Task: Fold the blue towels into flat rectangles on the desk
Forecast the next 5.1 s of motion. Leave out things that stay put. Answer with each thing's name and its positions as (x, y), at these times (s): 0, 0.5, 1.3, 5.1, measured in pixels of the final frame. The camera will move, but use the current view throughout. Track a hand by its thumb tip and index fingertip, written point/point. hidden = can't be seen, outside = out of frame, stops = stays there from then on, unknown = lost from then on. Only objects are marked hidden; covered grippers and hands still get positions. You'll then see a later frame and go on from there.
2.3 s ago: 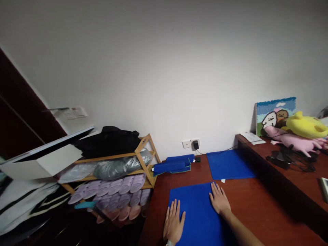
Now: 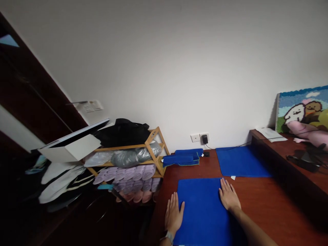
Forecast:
blue folded towel: (202, 210) (202, 208) (201, 208) (192, 216)
left hand: (182, 202)/(176, 192) (183, 201)/(178, 190) (208, 212)/(203, 198) unknown
right hand: (219, 187)/(221, 179) (224, 209)/(226, 196) (224, 210)/(226, 197) outside/(220, 237)

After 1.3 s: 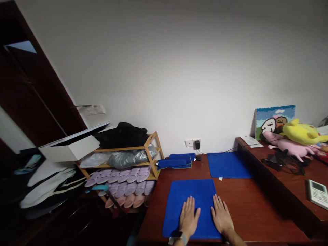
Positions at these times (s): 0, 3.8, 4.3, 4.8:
blue folded towel: (192, 206) (182, 215) (178, 223) outside
right hand: (212, 207)/(214, 196) (210, 242)/(206, 231) (211, 245)/(205, 240) (255, 240)/(246, 230)

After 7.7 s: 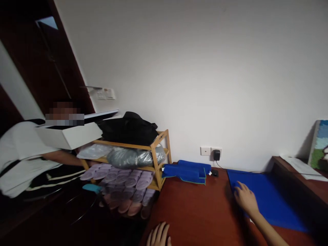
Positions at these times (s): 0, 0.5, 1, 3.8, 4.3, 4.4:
blue folded towel: (266, 198) (261, 193) stops
long blue towel: (184, 173) (182, 172) (201, 199) outside outside outside
right hand: (236, 190)/(233, 187) (198, 184)/(193, 176) (201, 174)/(195, 174) outside/(321, 243) outside outside

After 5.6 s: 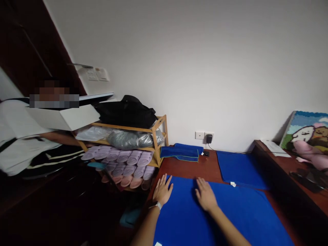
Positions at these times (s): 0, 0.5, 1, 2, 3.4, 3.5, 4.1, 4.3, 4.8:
right hand: (199, 190)/(199, 180) (242, 196)/(243, 189) (258, 201)/(261, 195) (259, 202)/(261, 194) (263, 204)/(264, 195) (263, 204)/(264, 195) (197, 190)/(196, 180) (194, 189)/(195, 180) (260, 199)/(258, 190)

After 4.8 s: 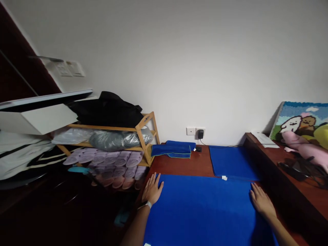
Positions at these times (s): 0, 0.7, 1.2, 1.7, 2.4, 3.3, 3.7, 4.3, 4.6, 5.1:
long blue towel: (206, 211) (208, 210) (204, 209) (205, 211) (202, 208) (208, 213) (208, 213) (206, 211) (208, 211) (213, 211)
left hand: (162, 181)/(159, 173) (161, 182)/(159, 173) (161, 181)/(159, 173) (162, 182)/(159, 173) (162, 181)/(159, 173) (164, 212)/(167, 199) (161, 214)/(163, 199) (159, 209)/(161, 197) (158, 209)/(160, 195) (156, 207)/(157, 193)
right hand: (249, 191)/(248, 182) (184, 188)/(185, 178) (244, 191)/(244, 182) (232, 187)/(231, 180) (224, 190)/(225, 181) (179, 215)/(182, 199) (212, 218)/(214, 202) (237, 212)/(237, 198) (194, 198)/(195, 186) (192, 197)/(194, 185)

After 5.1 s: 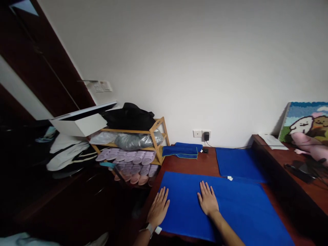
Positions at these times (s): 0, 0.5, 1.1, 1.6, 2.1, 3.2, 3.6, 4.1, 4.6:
long blue towel: (217, 206) (213, 202) (210, 203) stops
left hand: (167, 198)/(167, 187) (178, 182)/(178, 174) (175, 179)/(174, 171) stops
right hand: (198, 192)/(200, 182) (196, 193)/(200, 183) (242, 190)/(245, 182) (251, 193)/(252, 185) (193, 180)/(195, 172) (215, 183)/(215, 175) (226, 186)/(228, 178) (255, 189)/(259, 183) (202, 183)/(202, 175)

